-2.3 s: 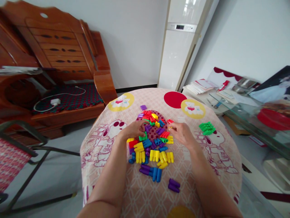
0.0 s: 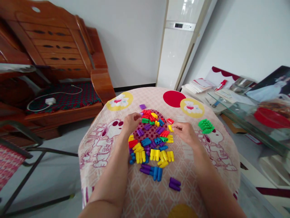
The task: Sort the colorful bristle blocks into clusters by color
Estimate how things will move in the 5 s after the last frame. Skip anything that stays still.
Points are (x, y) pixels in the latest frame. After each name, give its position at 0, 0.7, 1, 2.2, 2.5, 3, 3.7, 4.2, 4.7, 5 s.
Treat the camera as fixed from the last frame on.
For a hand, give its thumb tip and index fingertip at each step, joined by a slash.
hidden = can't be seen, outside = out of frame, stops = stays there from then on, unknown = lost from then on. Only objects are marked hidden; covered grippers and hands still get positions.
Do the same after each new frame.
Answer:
green bristle block: (164, 139) (163, 135) (167, 135) (201, 124) (203, 125) hidden hidden hidden hidden hidden
green bristle block: (145, 121) (151, 124) (151, 124) (151, 123) (151, 123) (158, 123) (183, 124) (198, 124) stops
left hand: (141, 120)/(142, 117) (150, 126)/(150, 125) (151, 126)/(150, 126) (151, 126)/(148, 125) (150, 126)/(148, 125) (157, 125)/(156, 124) (161, 126)/(161, 124) (153, 120)/(151, 119) (148, 125)/(154, 118) (151, 127)/(156, 119)
right hand: (175, 129)/(172, 130) (166, 137)/(165, 138) (171, 136)/(170, 138) (201, 125)/(199, 125) (203, 126)/(201, 127) (185, 124)/(182, 124) (185, 124)/(182, 123) (201, 120)/(199, 120) (172, 123)/(170, 124) (165, 127)/(163, 129)

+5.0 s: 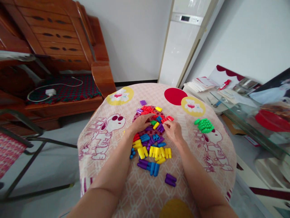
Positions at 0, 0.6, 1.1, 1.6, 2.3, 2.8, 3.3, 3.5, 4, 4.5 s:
green bristle block: (154, 123) (158, 126) (188, 119) (202, 122) hidden hidden hidden hidden hidden hidden
yellow bristle block: hidden hidden (173, 124) (173, 124) (173, 124) (173, 124) (166, 126) (162, 128) (160, 129) (167, 123)
left hand: (150, 124)/(156, 116) (157, 127)/(157, 125) (159, 121)/(158, 118) (157, 120)/(156, 118) (157, 120)/(156, 119) (149, 116)/(148, 114) (133, 112)/(132, 110) (134, 114)/(134, 111) (136, 115)/(137, 113) (136, 116)/(137, 114)
right hand: (164, 124)/(163, 126) (156, 129)/(158, 127) (189, 118)/(189, 121) (199, 126)/(198, 128) (183, 120)/(186, 115) (187, 122)/(188, 117) (163, 127)/(162, 118) (163, 125)/(160, 119) (163, 127)/(160, 120) (167, 125)/(167, 123)

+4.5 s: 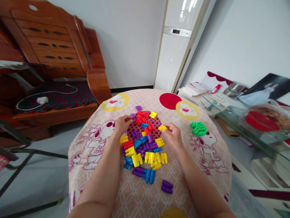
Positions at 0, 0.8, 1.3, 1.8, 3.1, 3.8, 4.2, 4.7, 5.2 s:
yellow bristle block: (163, 128) (176, 119) (172, 122) hidden (176, 118) stops
yellow bristle block: (153, 114) (153, 114) (152, 115) (165, 119) (171, 121) (175, 119) stops
right hand: (163, 130)/(162, 127) (177, 119)/(178, 116) (156, 115)/(153, 111) (169, 121)/(167, 116) (176, 118)/(178, 116) (175, 119)/(174, 115) (176, 118)/(175, 114) (156, 132)/(155, 131) (152, 131)/(146, 130)

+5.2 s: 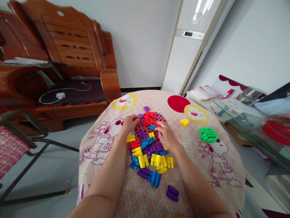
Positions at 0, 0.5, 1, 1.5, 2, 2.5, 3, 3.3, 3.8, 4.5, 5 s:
yellow bristle block: (131, 139) (131, 139) (131, 139) (135, 134) (143, 125) (150, 128) (173, 120) (182, 122) (183, 122) (182, 124) hidden
yellow bristle block: hidden hidden hidden hidden (136, 152) (136, 152) (136, 152) (136, 152) (136, 152) (148, 132) (167, 125)
yellow bristle block: (144, 161) (144, 161) (144, 161) (144, 161) (144, 161) (144, 161) (144, 161) (144, 161) (144, 161) (148, 141) (164, 130)
red bristle block: (135, 145) (135, 145) (134, 143) (133, 142) (139, 137) (143, 135) stops
left hand: (139, 120)/(141, 119) (131, 119)/(133, 119) (136, 121)/(135, 121) (139, 123)/(139, 125) (146, 122)/(145, 126) (150, 129)/(155, 121) (146, 119)/(147, 116) (144, 117)/(144, 115) (142, 118)/(142, 117) stops
right hand: (159, 132)/(153, 131) (145, 143)/(139, 139) (131, 146)/(133, 143) (131, 144)/(133, 141) (143, 136)/(140, 131) (154, 129)/(150, 126) (175, 122)/(175, 122) (184, 123)/(184, 124) (178, 122)/(179, 121) (148, 144)/(144, 140) (168, 128)/(166, 122)

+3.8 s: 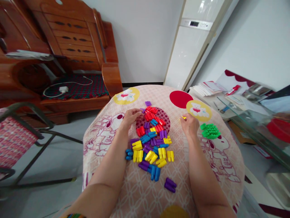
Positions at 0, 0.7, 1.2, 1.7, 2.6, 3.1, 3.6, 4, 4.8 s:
yellow bristle block: (137, 145) (149, 127) (168, 120) (169, 119) hidden hidden hidden hidden hidden
yellow bristle block: (138, 156) (149, 135) (165, 125) (163, 127) (168, 122) (174, 120) (180, 121) stops
yellow bristle block: (168, 140) (168, 140) (168, 140) (168, 140) (168, 140) (168, 140) (168, 140) (168, 140) (173, 145)
right hand: (180, 118)/(180, 117) (148, 138)/(145, 134) (169, 123)/(167, 117) (167, 128)/(167, 127) (167, 122)/(165, 120) (175, 121)/(173, 117) (182, 122)/(182, 118) (182, 122)/(181, 124) (172, 142)/(173, 140)

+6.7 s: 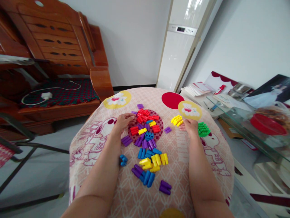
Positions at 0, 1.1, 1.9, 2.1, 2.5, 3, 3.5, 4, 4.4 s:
yellow bristle block: (145, 162) (145, 162) (180, 124) (181, 131) (180, 131) (179, 131) (186, 126) (184, 122) (182, 122)
right hand: (182, 121)/(180, 121) (146, 164)/(148, 159) (182, 125)/(182, 124) (185, 133)/(183, 132) (186, 131)/(184, 131) (181, 129)/(181, 132) (188, 125)/(188, 125) (184, 125)/(183, 122) (183, 125)/(182, 120)

